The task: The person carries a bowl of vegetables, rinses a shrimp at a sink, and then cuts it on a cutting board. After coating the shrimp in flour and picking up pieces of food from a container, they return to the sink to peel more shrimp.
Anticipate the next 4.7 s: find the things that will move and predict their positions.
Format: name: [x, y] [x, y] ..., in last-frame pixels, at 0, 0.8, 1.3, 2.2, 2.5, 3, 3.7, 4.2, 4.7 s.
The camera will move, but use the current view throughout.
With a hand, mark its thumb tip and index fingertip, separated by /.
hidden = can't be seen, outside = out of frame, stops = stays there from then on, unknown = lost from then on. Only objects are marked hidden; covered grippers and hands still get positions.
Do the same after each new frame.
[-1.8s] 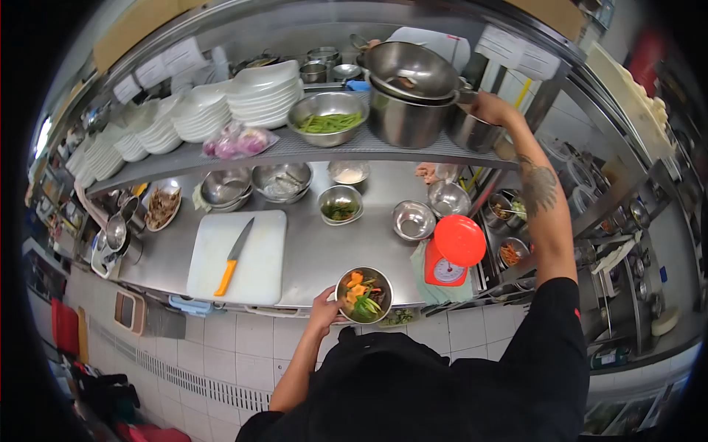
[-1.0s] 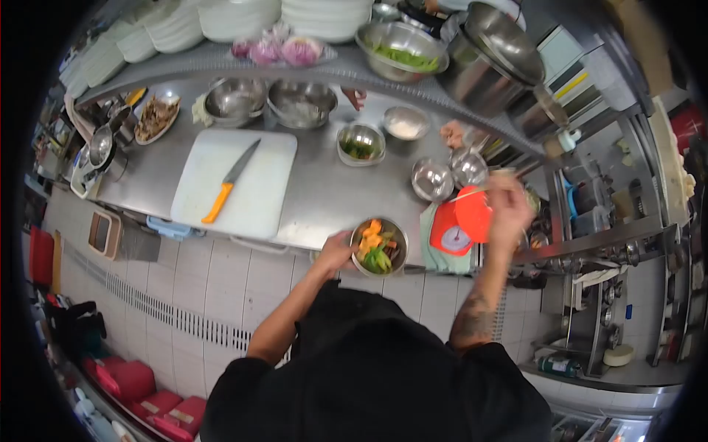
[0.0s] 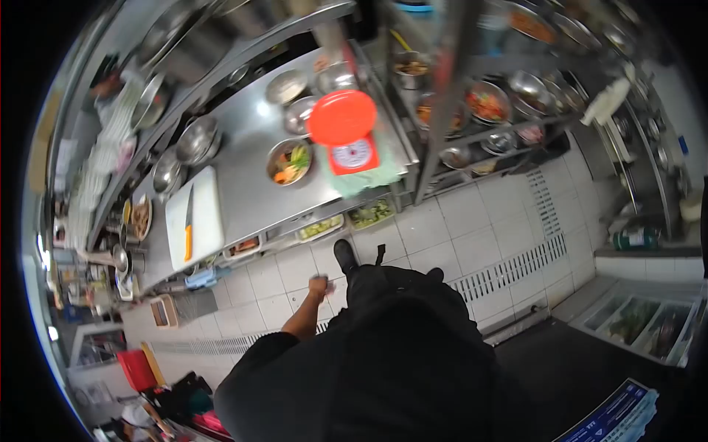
raw grey shrimp: hidden hidden hidden hidden hidden [596, 79] [622, 46] stops
left hand: [326, 273]/[328, 276] [514, 181]/[512, 184] [584, 129]/[583, 131] [569, 48]/[568, 49] [574, 36]/[574, 38] [578, 27]/[578, 28] [621, 45]/[621, 44] [624, 50]/[622, 51] [625, 49]/[623, 48]
right hand: [482, 348]/[479, 352] [589, 249]/[586, 250] [649, 155]/[649, 155] [602, 72]/[601, 73] [595, 79]/[594, 79] [595, 75]/[595, 78] [623, 45]/[621, 45] [622, 53]/[623, 54] [624, 53]/[624, 53]

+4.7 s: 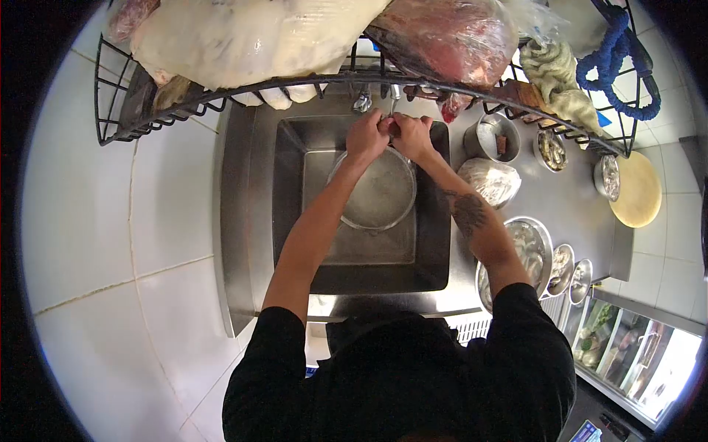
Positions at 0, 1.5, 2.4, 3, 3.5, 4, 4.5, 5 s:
left hand: [390, 118]/[381, 116] [396, 123]/[390, 122] [384, 127]/[382, 120] [391, 130]/[393, 130] [392, 118]/[387, 109] [385, 133]/[381, 115] [398, 141]/[398, 143] [406, 128]/[410, 130]
right hand: [395, 128]/[394, 122] [399, 125]/[396, 118] [391, 130]/[386, 118] [405, 134]/[394, 120] [398, 119]/[396, 110] [399, 128]/[388, 113] [425, 137]/[401, 121] [429, 131]/[413, 112]

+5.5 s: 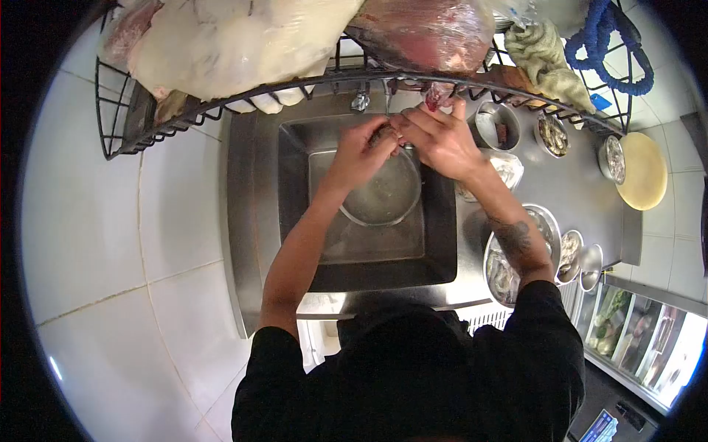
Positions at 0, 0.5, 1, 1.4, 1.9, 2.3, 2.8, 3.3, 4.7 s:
raw grey shrimp: [384, 134] [408, 126] [412, 137] [415, 146] [395, 152] [386, 154] [417, 170] [454, 219] [420, 231]
piece of shrimp shell with legs: hidden hidden hidden hidden [466, 166] [552, 300] hidden hidden hidden
left hand: [397, 129]/[401, 129] [394, 134]/[408, 141] [395, 142]/[397, 164] [396, 146]/[398, 171] [380, 153]/[398, 151] [384, 163]/[390, 151] [417, 179]/[417, 166] [451, 236]/[450, 213] [415, 238]/[412, 233]
right hand: [421, 137]/[402, 122] [417, 132]/[420, 115] [432, 146]/[427, 126] [440, 150]/[439, 139] [477, 166]/[467, 161] [553, 310]/[550, 301] [505, 377]/[505, 378] [464, 223]/[455, 216] [447, 223]/[437, 221]

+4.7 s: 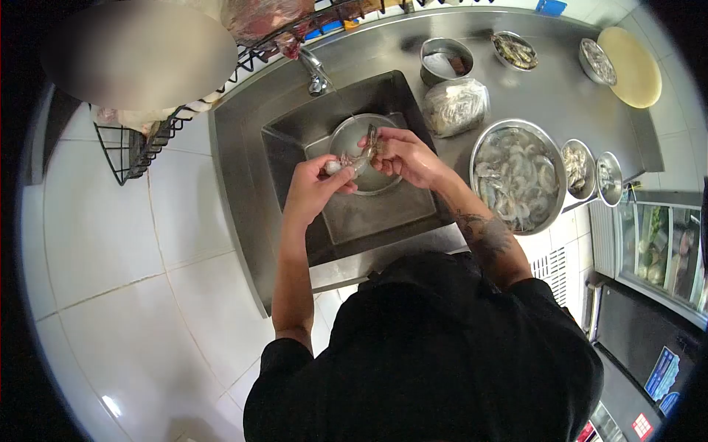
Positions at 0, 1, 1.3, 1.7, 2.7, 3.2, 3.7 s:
raw grey shrimp: [354, 159] [393, 165] [414, 154] [380, 176] [402, 146] [400, 147] [394, 151]
left hand: [351, 166]/[351, 165] [379, 160]/[388, 161] [415, 163]/[413, 160] [383, 180]/[384, 174] [390, 167]/[384, 150] [389, 166]/[382, 154] [382, 168]/[375, 153]
right hand: [376, 144]/[368, 146] [424, 151]/[419, 147] [438, 115]/[438, 121] [573, 134]/[573, 138] [397, 152]/[390, 145] [398, 151]/[391, 150] [396, 148]/[382, 142]

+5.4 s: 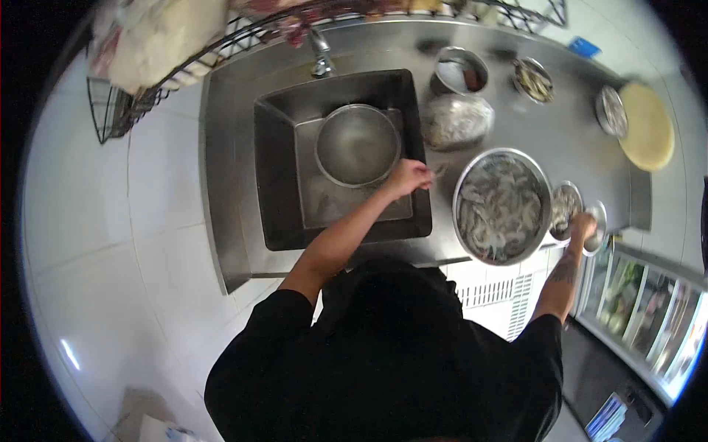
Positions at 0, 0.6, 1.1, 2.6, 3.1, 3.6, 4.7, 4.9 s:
raw grey shrimp: hidden hidden hidden [340, 93] [325, 88] [324, 80] stops
left hand: [427, 171]/[428, 173] [460, 177]/[468, 166] [423, 181]/[425, 171] [337, 95]/[332, 91] [330, 87]/[324, 83] [330, 82]/[327, 88] [323, 82]/[317, 78] [322, 80]/[315, 76]
right hand: [576, 210]/[582, 212] [576, 181]/[584, 181] [362, 129]/[358, 127] [347, 81]/[353, 88] [335, 76]/[338, 82] [344, 73]/[346, 76] [332, 69]/[331, 75] [333, 68]/[332, 75]

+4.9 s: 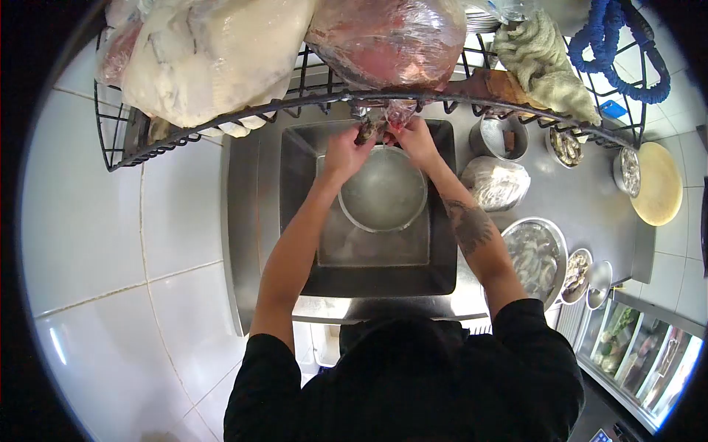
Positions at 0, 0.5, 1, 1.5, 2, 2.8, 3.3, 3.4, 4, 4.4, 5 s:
raw grey shrimp: [370, 131] [361, 131] [371, 135] hidden hidden [372, 136] [372, 132] [372, 132] [372, 130] [370, 130] [376, 144]
left hand: [375, 133]/[367, 126] [367, 127]/[371, 129] [367, 121]/[374, 124] [380, 128]/[374, 118] [374, 130]/[370, 125] [383, 137]/[377, 131] [384, 131]/[382, 134] [386, 132]/[384, 135] [383, 133]/[379, 131] [381, 131]/[375, 133] [372, 132]/[374, 136]
right hand: [387, 121]/[384, 127] [390, 132]/[384, 134] [393, 124]/[389, 130] [396, 123]/[394, 125] [404, 121]/[399, 117] [395, 121]/[395, 125] [401, 121]/[402, 130] [400, 119]/[399, 128] [398, 123]/[395, 131] [399, 127]/[391, 131] [396, 131]/[394, 137]

